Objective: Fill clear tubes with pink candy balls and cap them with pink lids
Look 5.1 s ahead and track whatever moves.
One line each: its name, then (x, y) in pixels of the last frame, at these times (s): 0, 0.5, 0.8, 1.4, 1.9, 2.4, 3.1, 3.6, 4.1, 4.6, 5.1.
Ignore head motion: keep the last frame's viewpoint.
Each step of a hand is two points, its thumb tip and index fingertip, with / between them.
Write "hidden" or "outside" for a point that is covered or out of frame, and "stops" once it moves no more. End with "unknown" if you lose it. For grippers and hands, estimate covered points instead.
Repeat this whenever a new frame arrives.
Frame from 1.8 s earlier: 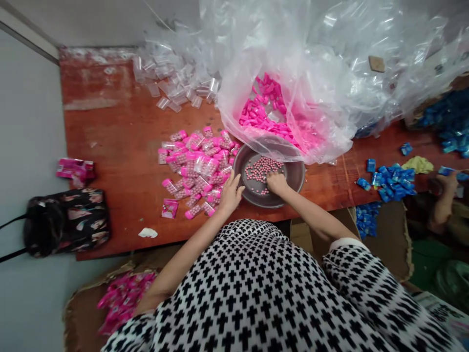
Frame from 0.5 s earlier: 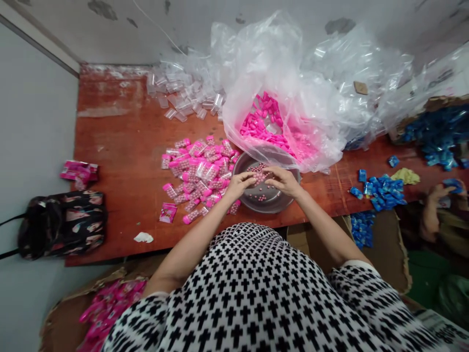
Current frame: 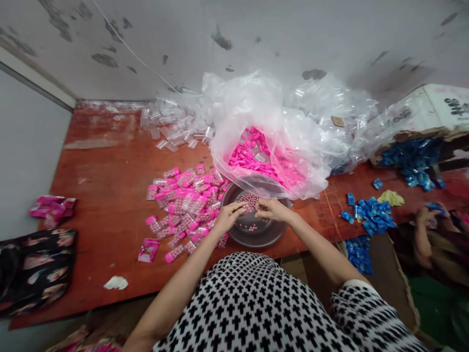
clear plastic tube: (249, 206) (232, 201) (230, 195) (231, 194) (245, 208) (244, 217) (236, 217) (244, 231) (251, 226) (249, 219) (247, 212)
pink tube lid: hidden hidden hidden (259, 182) (253, 203) (251, 216) (242, 212) (251, 228) (259, 223) (256, 215) (253, 207)
left hand: (245, 209)/(248, 204) (232, 201)/(233, 197) (230, 195)/(231, 192) (234, 194)/(236, 187) (246, 211)/(247, 201) (246, 219)/(249, 211) (238, 217)/(240, 207) (245, 230)/(249, 222) (256, 226)/(258, 219) unknown
right hand: (255, 216)/(255, 215) (249, 136)/(249, 139) (249, 136)/(249, 136) (259, 171)/(255, 165) (255, 211)/(253, 198) (250, 224)/(251, 215) (257, 229)/(253, 213) (252, 227)/(248, 225) (264, 219)/(259, 220) (299, 209)/(297, 209) (285, 213)/(280, 212)

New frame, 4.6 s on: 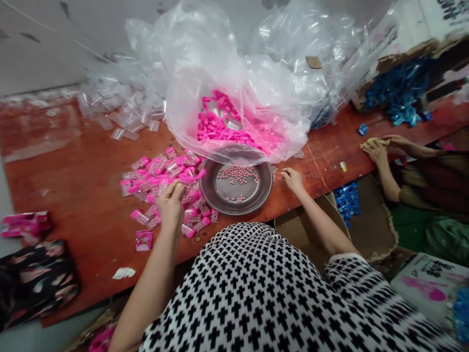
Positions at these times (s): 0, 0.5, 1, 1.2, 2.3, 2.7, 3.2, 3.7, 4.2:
clear plastic tube: (223, 189) (220, 183) (233, 193) (231, 193) hidden hidden hidden hidden hidden
pink tube lid: (229, 184) (226, 177) (238, 189) (236, 189) hidden hidden hidden hidden hidden
clear plastic tube: hidden hidden hidden hidden (279, 177) (248, 186) (249, 179) (231, 178) hidden
right hand: (280, 171)/(279, 172) (261, 176)/(258, 177) (239, 186)/(236, 186) (234, 184)/(232, 187) (278, 182)/(276, 174) (247, 191)/(250, 182) (251, 180)/(252, 181) (234, 179)/(232, 173) (224, 177)/(224, 173)

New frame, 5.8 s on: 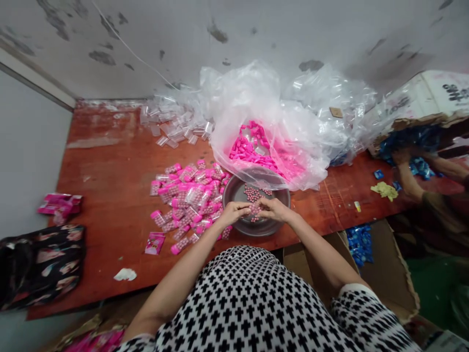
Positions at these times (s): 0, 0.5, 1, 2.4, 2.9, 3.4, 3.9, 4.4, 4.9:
clear plastic tube: (254, 208) (239, 197) (234, 190) (250, 215) (248, 212) (233, 208) hidden hidden hidden
pink tube lid: hidden hidden hidden (256, 216) (250, 203) (237, 199) hidden hidden hidden
clear plastic tube: hidden hidden hidden hidden hidden hidden hidden (294, 214) (260, 216)
left hand: (251, 211)/(254, 206) (238, 199)/(241, 194) (233, 191)/(235, 189) (253, 220)/(255, 214) (250, 213)/(252, 209) (235, 205)/(234, 201) unknown
right hand: (257, 215)/(256, 210) (254, 173)/(254, 172) unknown

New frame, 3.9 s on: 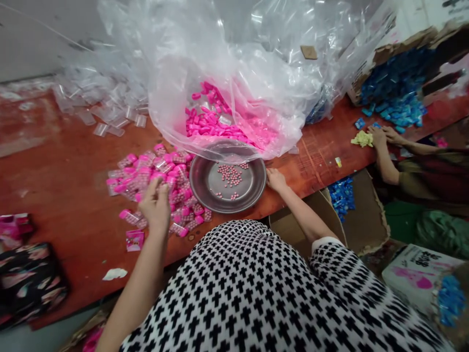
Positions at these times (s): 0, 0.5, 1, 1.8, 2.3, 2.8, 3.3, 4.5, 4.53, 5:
clear plastic tube: hidden (267, 185) (231, 194) (216, 184) (209, 178) (209, 190) (217, 186) (218, 178) (217, 177) (196, 169)
right hand: (268, 178)/(265, 171) (272, 188)/(266, 179) (230, 196)/(233, 186) (217, 176)/(218, 172) (208, 182)/(206, 173) (211, 197)/(206, 182) (222, 193)/(218, 182) (220, 188)/(224, 182) (220, 187)/(222, 180) (208, 108)/(206, 110)

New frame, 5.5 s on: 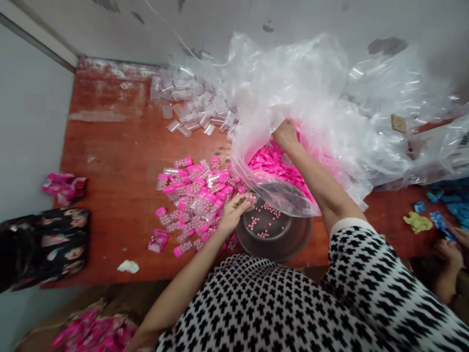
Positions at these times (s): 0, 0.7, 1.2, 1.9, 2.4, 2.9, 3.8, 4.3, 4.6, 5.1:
clear plastic tube: (250, 199) (263, 234) (263, 250) (260, 260) (211, 204) hidden hidden hidden hidden hidden
pink tube lid: hidden (270, 232) (270, 245) (269, 257) (218, 200) hidden hidden hidden hidden hidden
clear plastic tube: (343, 215) (343, 215) (343, 215) (343, 215) (343, 215) hidden hidden (251, 210) (260, 221) (260, 247)
left hand: (250, 203)/(251, 197) (265, 235)/(268, 225) (267, 255)/(268, 234) (265, 260)/(267, 248) (212, 208)/(209, 199) (252, 228)/(250, 216) unknown

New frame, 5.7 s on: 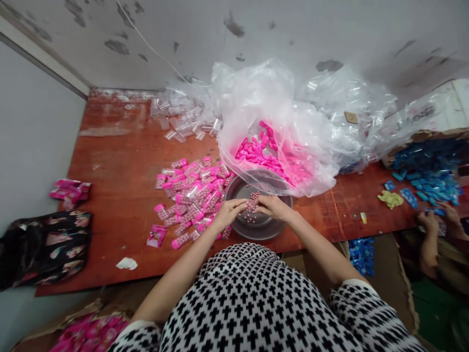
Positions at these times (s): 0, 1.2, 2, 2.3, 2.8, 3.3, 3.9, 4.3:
clear plastic tube: (251, 204) (235, 194) (249, 209) (250, 217) (248, 214) (252, 222) (208, 191) hidden
pink tube lid: hidden hidden (255, 204) (256, 214) (254, 207) (259, 218) (214, 189) hidden
left hand: (247, 205)/(249, 202) (234, 193)/(237, 190) (252, 210)/(254, 202) (253, 217)/(256, 211) (251, 212)/(252, 202) (253, 219)/(256, 213) (209, 195)/(207, 187) (243, 207)/(240, 199)
right hand: (254, 212)/(253, 209) (258, 146)/(256, 143) (257, 211)/(254, 202) (257, 220)/(255, 214) (269, 220)/(262, 205) (260, 216)/(254, 213) (324, 194)/(321, 195) (314, 187)/(320, 186)

